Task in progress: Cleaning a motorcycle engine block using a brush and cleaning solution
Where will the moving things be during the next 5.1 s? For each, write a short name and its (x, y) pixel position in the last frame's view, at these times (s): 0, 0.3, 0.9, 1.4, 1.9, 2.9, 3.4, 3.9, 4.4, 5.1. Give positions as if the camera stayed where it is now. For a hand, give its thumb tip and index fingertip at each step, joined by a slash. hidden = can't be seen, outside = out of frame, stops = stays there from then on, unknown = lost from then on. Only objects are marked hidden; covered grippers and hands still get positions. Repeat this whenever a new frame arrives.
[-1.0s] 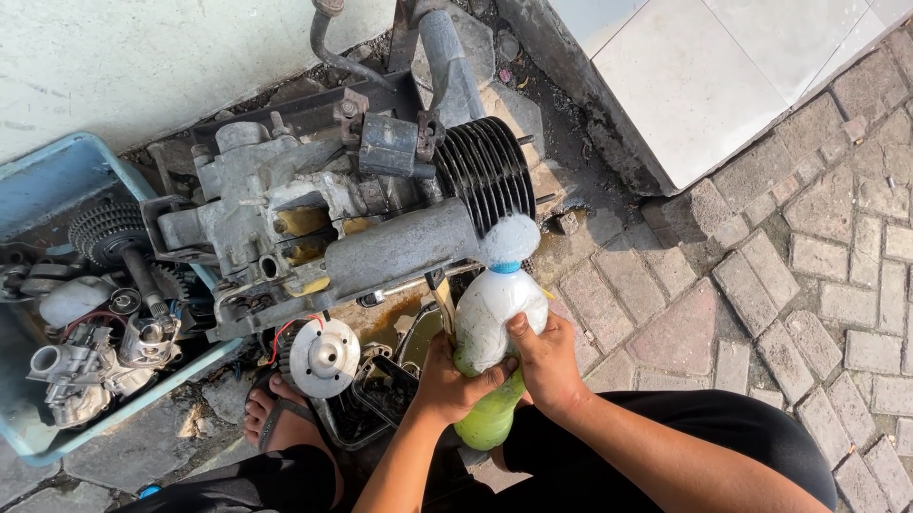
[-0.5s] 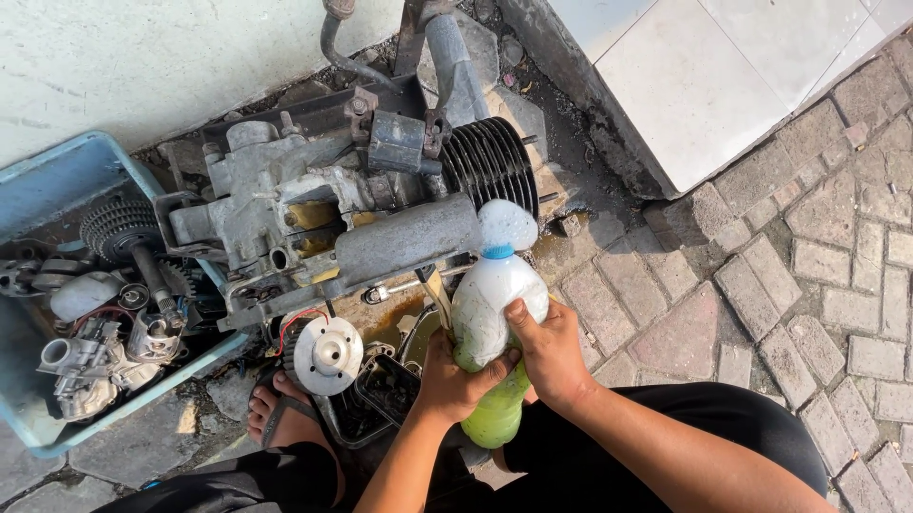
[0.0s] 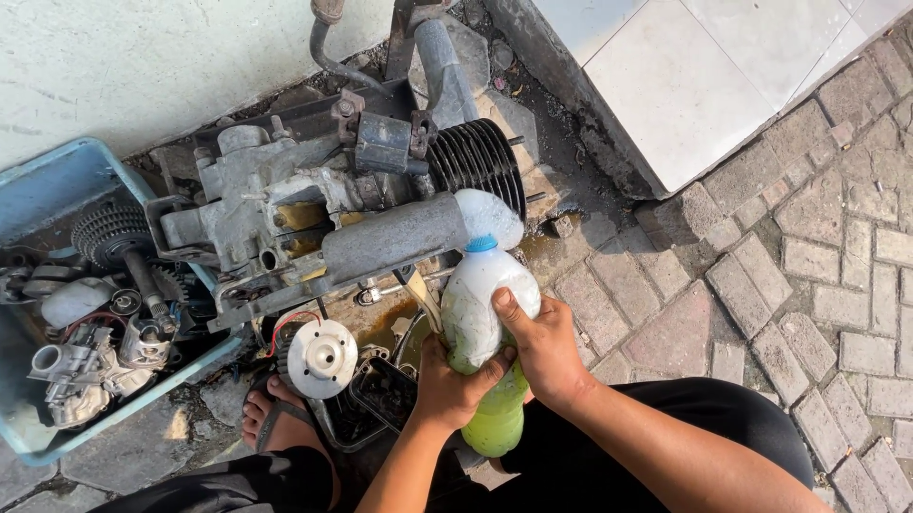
plastic bottle of green cleaning solution with blue cap: (488, 342) (496, 343) (508, 347) (507, 353) (504, 335) (582, 169) (580, 170) (560, 196) stops
wooden paintbrush with black handle tip: (427, 301) (431, 302) (444, 304) (445, 308) (438, 316) (383, 324) (391, 345) (463, 394) (483, 347) (486, 348)
left hand: (509, 355)/(502, 324) (517, 356)/(508, 326) (534, 354)/(525, 326) (529, 361)/(523, 333) (533, 353)/(503, 331) (439, 323)/(420, 343) (416, 359)/(410, 386) (433, 411)/(427, 369) (298, 354)/(255, 265) (272, 310)/(265, 276)
right hand: (509, 295)/(503, 305) (517, 297)/(511, 309) (531, 300)/(526, 321) (528, 300)/(526, 326) (520, 287)/(518, 322) (602, 157)/(603, 173) (578, 164)/(627, 188) (442, 439)/(420, 350) (491, 370)/(470, 340) (490, 371)/(476, 347)

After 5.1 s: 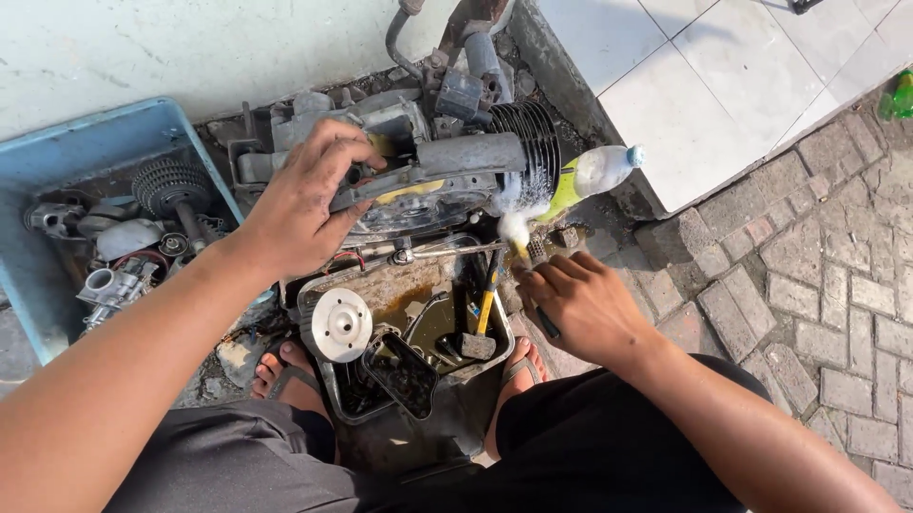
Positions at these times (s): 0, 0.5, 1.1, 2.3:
wooden paintbrush with black handle tip: (529, 278) (532, 261) (533, 248) (602, 208)
left hand: (371, 203)/(377, 167) (369, 203)/(378, 168) (374, 186)/(376, 176) (381, 187)/(374, 175)
right hand: (532, 298)/(520, 277) (525, 265)/(527, 262) (522, 251)/(530, 253) (593, 215)/(595, 216)

